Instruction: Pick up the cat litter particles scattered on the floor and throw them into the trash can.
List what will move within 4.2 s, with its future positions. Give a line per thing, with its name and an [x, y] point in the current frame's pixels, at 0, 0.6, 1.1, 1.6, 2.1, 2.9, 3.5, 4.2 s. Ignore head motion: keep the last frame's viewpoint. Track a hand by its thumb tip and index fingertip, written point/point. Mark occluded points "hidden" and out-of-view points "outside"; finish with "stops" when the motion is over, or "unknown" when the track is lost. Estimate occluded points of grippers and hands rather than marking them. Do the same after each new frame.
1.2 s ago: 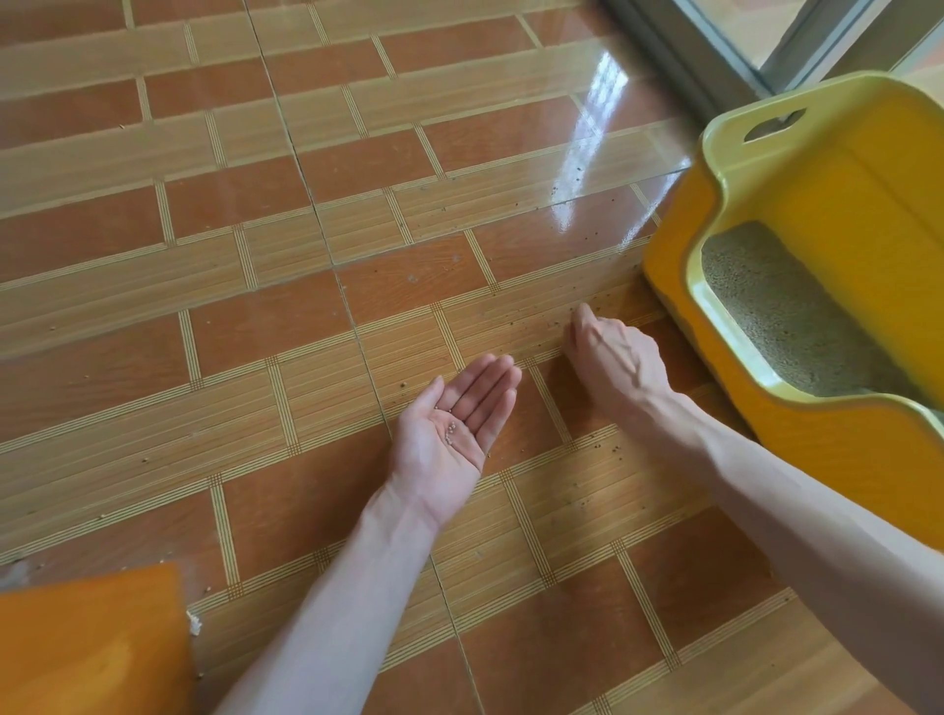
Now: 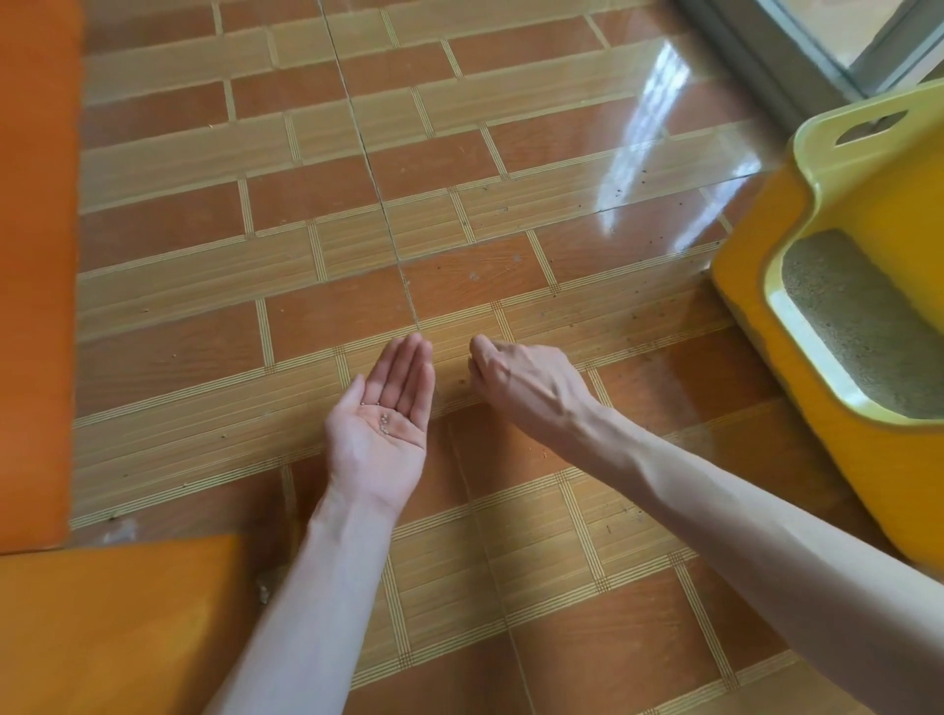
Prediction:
small bunch of cat litter particles: [385, 422] [382, 425] [405, 425] [417, 422] [420, 425] [422, 403] hidden hidden
left hand: [374, 370]/[415, 342] [371, 373]/[410, 345] [395, 370]/[437, 345] [407, 368]/[452, 343] [411, 369]/[454, 345] [410, 345]/[456, 322] unknown
right hand: [475, 356]/[488, 366] [460, 368]/[458, 367] [566, 336]/[577, 359] [521, 384]/[533, 388] [516, 380]/[523, 387] [525, 354]/[540, 369] unknown

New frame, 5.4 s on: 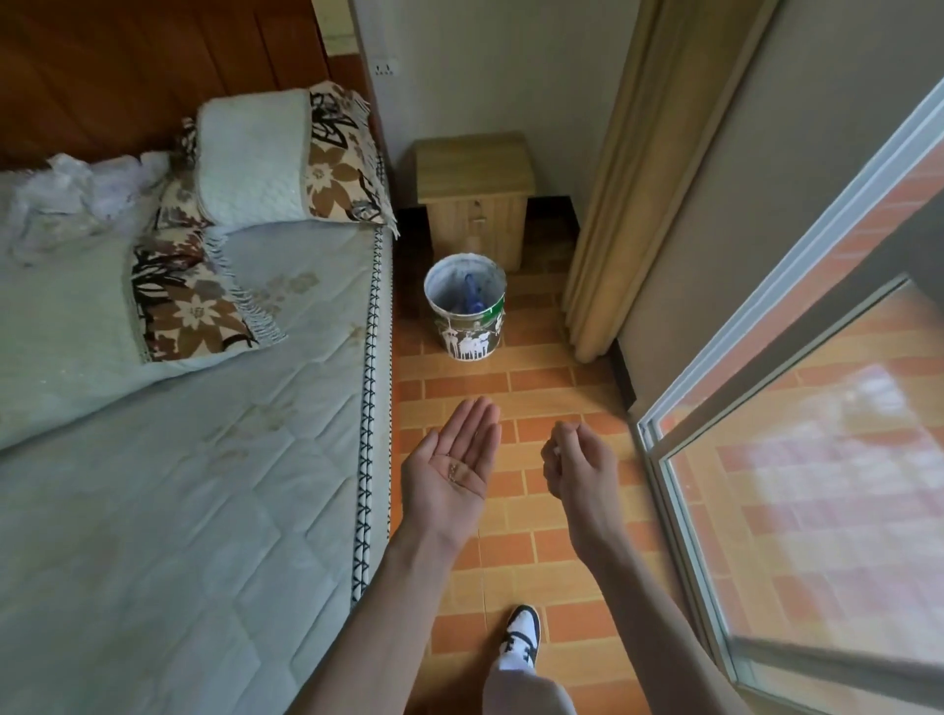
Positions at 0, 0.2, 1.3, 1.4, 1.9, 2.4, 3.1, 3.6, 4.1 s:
small bunch of cat litter particles: [456, 473] [460, 397] [421, 191] [425, 191] hidden hidden hidden hidden hidden
left hand: [442, 431]/[482, 412] [444, 360]/[481, 342] [414, 174]/[436, 159] [420, 174]/[440, 164] [436, 217]/[451, 213] [442, 245]/[450, 245] [459, 241]/[457, 235] [453, 243]/[450, 236] [451, 244]/[447, 235]
right hand: [560, 422]/[556, 452] [557, 350]/[551, 376] [502, 166]/[499, 177] [500, 166]/[497, 174] [495, 201]/[493, 205] [492, 236]/[491, 238] [483, 232]/[483, 235] stops

